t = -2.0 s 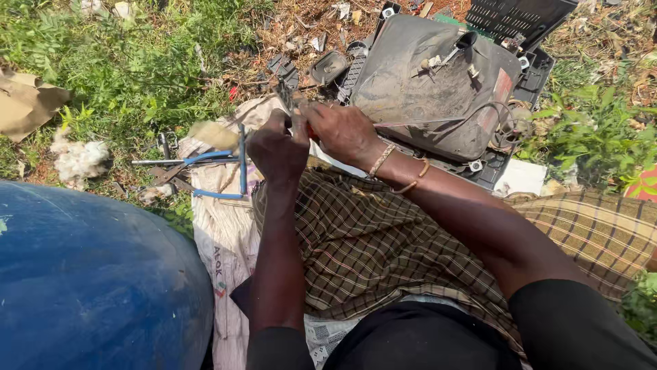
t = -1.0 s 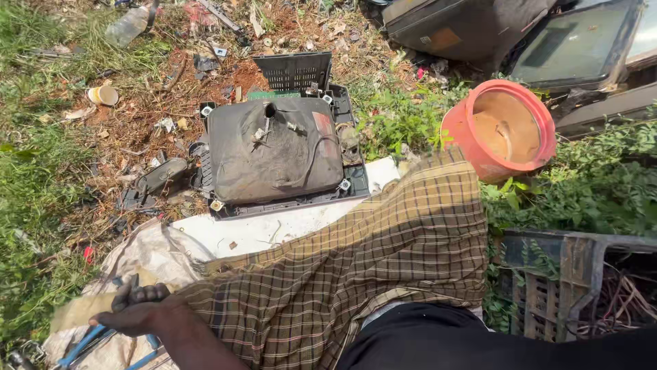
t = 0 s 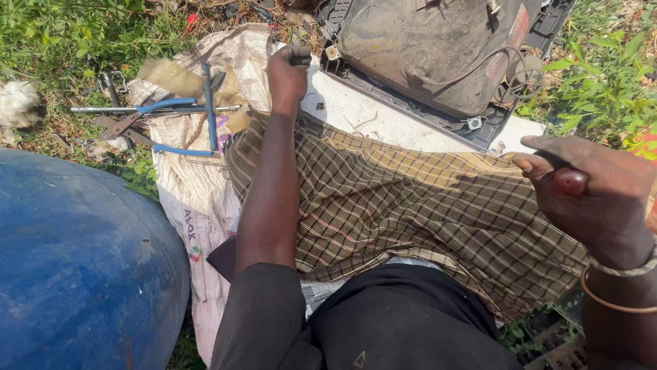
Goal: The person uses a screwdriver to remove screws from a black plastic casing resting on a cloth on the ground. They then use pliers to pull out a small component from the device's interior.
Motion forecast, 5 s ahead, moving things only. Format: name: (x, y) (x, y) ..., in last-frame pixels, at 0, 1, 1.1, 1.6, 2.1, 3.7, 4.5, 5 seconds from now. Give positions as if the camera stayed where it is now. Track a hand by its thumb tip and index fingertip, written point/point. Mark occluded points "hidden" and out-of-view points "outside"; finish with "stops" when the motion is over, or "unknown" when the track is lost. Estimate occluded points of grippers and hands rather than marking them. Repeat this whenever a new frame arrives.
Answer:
red-handled screwdriver: (568, 182) hidden hidden (377, 1) outside hidden outside outside
left hand: (306, 67)/(312, 51) (352, 45)/(353, 33) (351, 42)/(352, 30) (350, 45)/(351, 38) (352, 53)/(358, 41) (357, 113)/(354, 114) (355, 49)/(357, 44) (356, 40)/(359, 38)

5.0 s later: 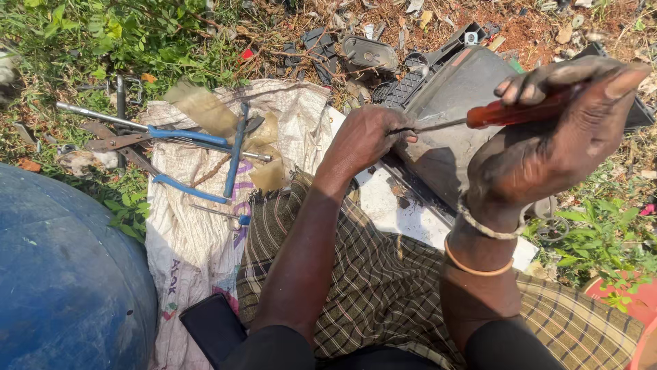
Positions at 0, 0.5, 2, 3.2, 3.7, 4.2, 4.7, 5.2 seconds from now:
red-handled screwdriver: (480, 117) (436, 146) (508, 138) (505, 141) (508, 139) (496, 145) stops
left hand: (407, 131)/(410, 129) (407, 140)/(405, 132) (423, 141)/(426, 130) (321, 66)/(318, 60) (325, 64)/(322, 61) (330, 71)/(328, 68) (340, 69)/(337, 68) (347, 72)/(343, 69)
right hand: (618, 83)/(535, 111) (572, 133)/(521, 156) (529, 143)/(525, 139) (523, 162)/(529, 144) (531, 169)/(532, 142) (511, 165)/(525, 152) (503, 173)/(514, 159) (511, 162)/(530, 152)

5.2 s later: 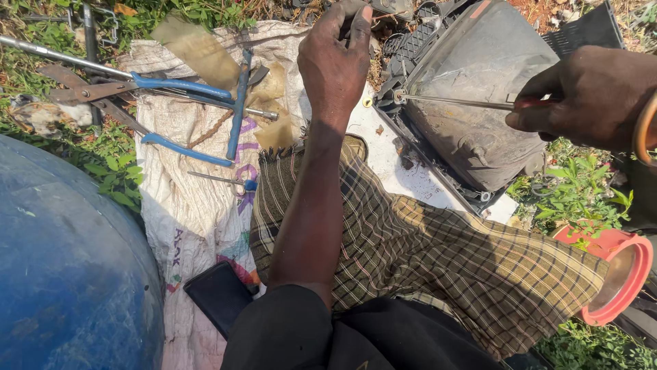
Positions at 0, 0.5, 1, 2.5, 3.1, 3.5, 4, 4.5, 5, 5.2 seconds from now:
red-handled screwdriver: (509, 106) (511, 91) (523, 76) (484, 82) (518, 77) (501, 95) (505, 79) (516, 79) (522, 75) (528, 94)
left hand: (368, 16)/(362, 13) (353, 10)/(345, 9) (340, 6)/(329, 13) (359, 11)/(346, 15) outside (319, 3)/(322, 7) (355, 14)/(348, 18) (370, 25)/(363, 25) (374, 54)/(379, 51) (371, 48)/(375, 47)
right hand: (523, 120)/(539, 110) (531, 99)/(539, 91) (532, 100)/(540, 84) (526, 96)/(533, 68) (575, 71)/(553, 35) (574, 92)/(557, 51) (526, 93)/(509, 62) (530, 94)/(529, 67) (541, 99)/(543, 72) (546, 102)/(548, 78)

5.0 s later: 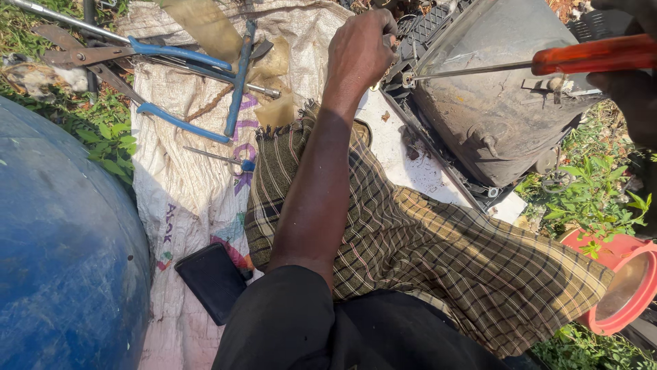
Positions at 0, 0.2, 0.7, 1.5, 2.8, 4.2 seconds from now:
red-handled screwdriver: (539, 64) (544, 86) (545, 82) (536, 76) (500, 67) (523, 54)
left hand: (383, 39)/(389, 35) (381, 32)/(385, 30) (381, 40)/(390, 34) (395, 77)/(407, 76) (396, 80)/(403, 71) (398, 84)/(403, 70)
right hand: (558, 90)/(562, 61) (563, 94)/(566, 69) (568, 100)/(558, 76) (537, 103)/(526, 73) (556, 83)/(536, 70) (474, 63)/(493, 42)

